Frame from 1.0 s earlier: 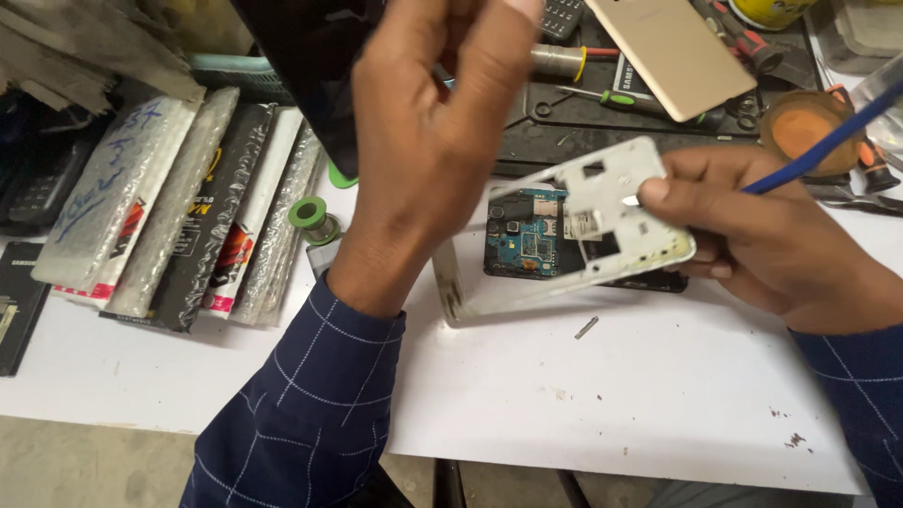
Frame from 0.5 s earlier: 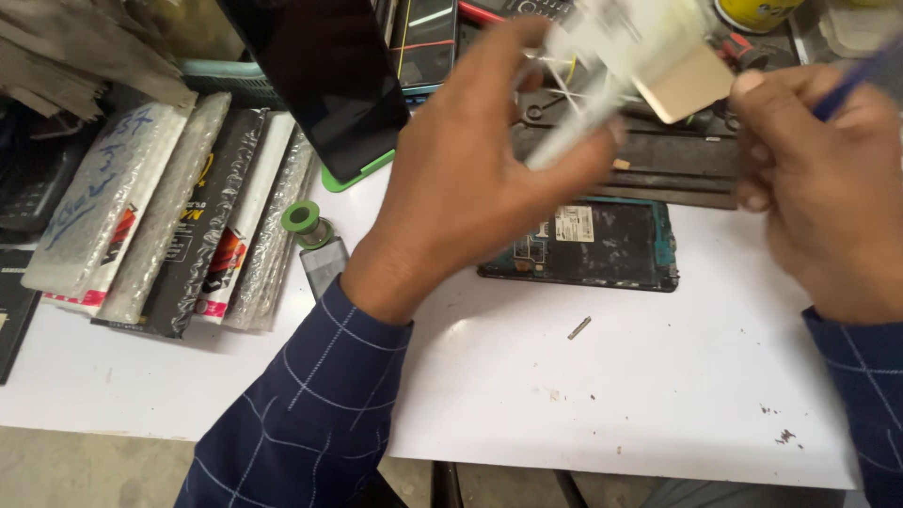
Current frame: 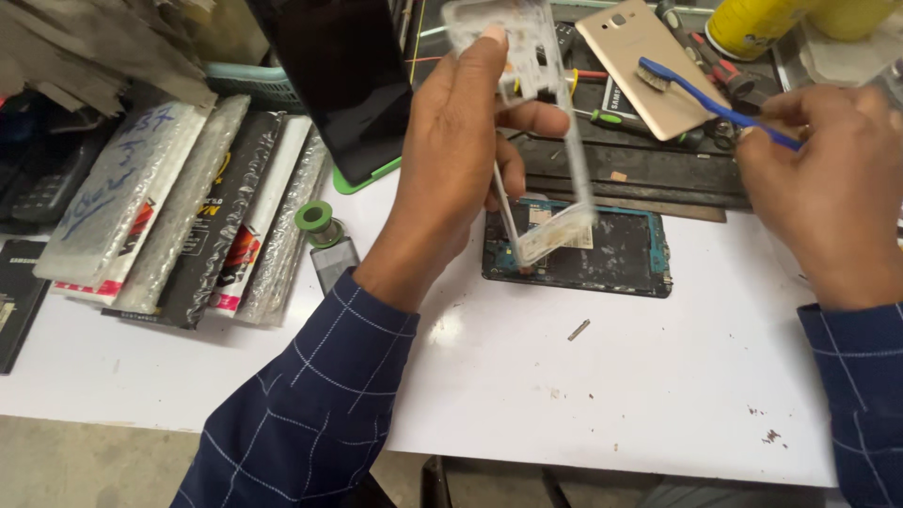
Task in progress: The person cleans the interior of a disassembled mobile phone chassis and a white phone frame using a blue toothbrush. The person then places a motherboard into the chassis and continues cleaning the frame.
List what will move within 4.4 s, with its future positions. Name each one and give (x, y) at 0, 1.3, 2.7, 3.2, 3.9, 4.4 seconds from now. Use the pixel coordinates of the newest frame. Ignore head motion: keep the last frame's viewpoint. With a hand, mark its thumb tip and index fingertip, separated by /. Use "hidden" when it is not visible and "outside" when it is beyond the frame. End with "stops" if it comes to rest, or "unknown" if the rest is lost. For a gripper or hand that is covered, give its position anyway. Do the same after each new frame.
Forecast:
white phone frame: (528, 124) (610, 47) (686, 132) stops
blue toothbrush: (720, 109) (726, 126) stops
left hand: (489, 45)/(523, 69) (502, 74)/(522, 68) (597, 159)/(619, 150) (589, 147)/(614, 141) (594, 151)/(618, 146) (594, 153)/(617, 142)
right hand: (760, 139)/(782, 122) (594, 346)/(583, 333) (634, 222)/(622, 185) (639, 211)/(636, 174) (630, 221)/(617, 177) (628, 220)/(623, 180)

